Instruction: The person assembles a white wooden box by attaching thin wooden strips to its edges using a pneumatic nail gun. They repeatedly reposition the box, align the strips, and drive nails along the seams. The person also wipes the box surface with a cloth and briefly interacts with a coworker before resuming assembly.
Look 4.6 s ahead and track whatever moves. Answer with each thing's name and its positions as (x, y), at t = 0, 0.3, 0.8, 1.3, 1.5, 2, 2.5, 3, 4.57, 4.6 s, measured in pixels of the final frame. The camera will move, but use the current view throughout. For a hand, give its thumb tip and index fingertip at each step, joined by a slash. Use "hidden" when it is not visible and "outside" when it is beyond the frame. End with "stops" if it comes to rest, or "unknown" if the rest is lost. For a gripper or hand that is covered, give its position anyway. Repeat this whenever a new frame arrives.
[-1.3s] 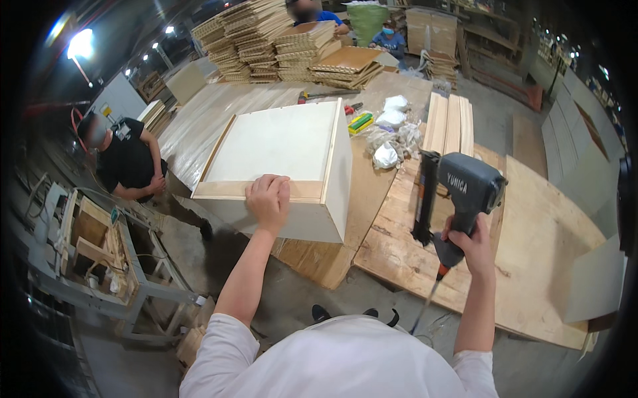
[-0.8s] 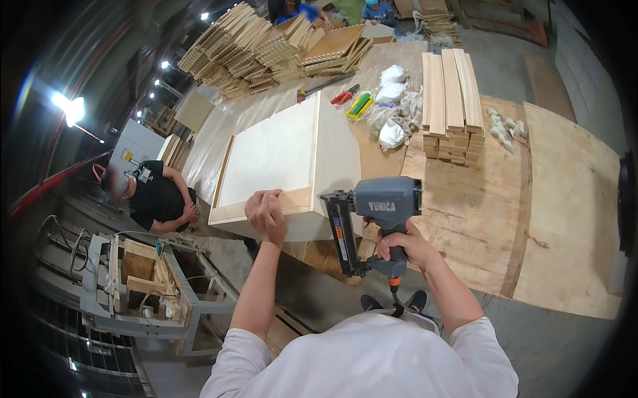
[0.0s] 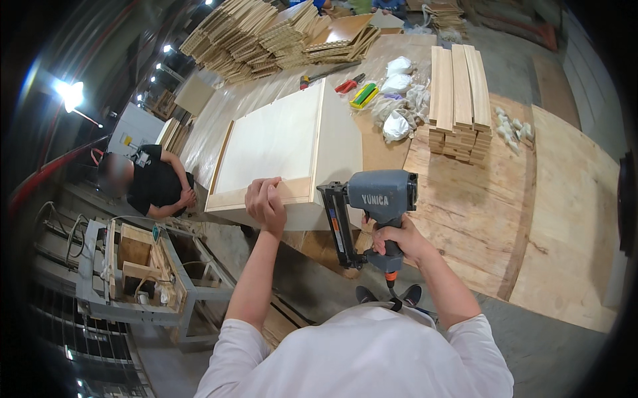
white wooden box: (289, 155) (285, 158) (286, 165) (282, 167) (284, 166) (294, 166) (290, 166) (289, 165) (280, 165) (282, 165)
gray pneumatic nail gun: (371, 211) (400, 222) (382, 232) (371, 228) (373, 228) (356, 235) (335, 228) (308, 241) (284, 254) (284, 255)
left hand: (275, 187)/(279, 181) (294, 203)/(281, 175) (312, 184)/(313, 165) (313, 183)/(315, 166) (312, 182)/(315, 165) (304, 173)/(303, 155) (290, 188)/(290, 174) (257, 208)/(255, 193) (265, 217)/(255, 191) (265, 217)/(256, 191)
right hand: (377, 235)/(372, 230) (395, 245)/(389, 233) (368, 246)/(370, 247) (361, 239)/(363, 242) (360, 238)/(361, 241) (348, 245)/(349, 246) (332, 240)/(334, 239) (311, 257)/(313, 255) (291, 265)/(294, 261) (292, 267)/(294, 263)

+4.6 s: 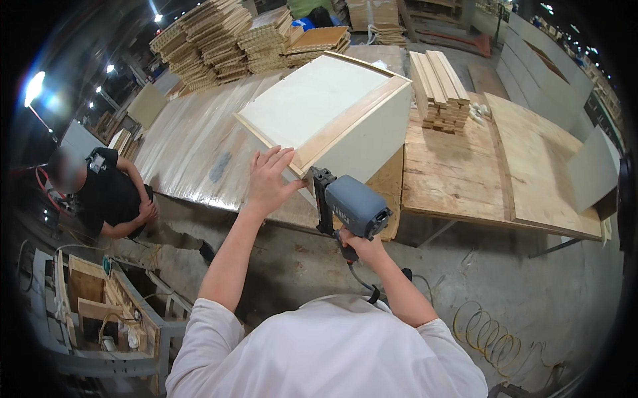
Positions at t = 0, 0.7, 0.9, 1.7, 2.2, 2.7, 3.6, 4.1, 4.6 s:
white wooden box: (331, 121) (318, 135) (331, 138) (332, 134) (329, 128) (311, 139) (283, 163) (328, 137) (540, 139)
gray pneumatic nail gun: (351, 209) (436, 249) (423, 243) (410, 223) (482, 181) (474, 146) (479, 144) (479, 144) hidden
left hand: (303, 184)/(294, 153) (326, 177)/(313, 165) (367, 173)/(356, 160) (357, 172)/(357, 158) (337, 177)/(342, 170) (265, 181)/(238, 180) (238, 257)/(242, 242) (253, 243)/(263, 227) (487, 130)/(470, 97)
right hand: (341, 235)/(344, 229) (404, 260)/(405, 260) (396, 254)/(400, 248) (393, 238)/(397, 235) (466, 201)/(476, 182) (451, 176)/(460, 155) (383, 158)/(362, 170) (424, 171)/(396, 166) (542, 220)/(537, 206)

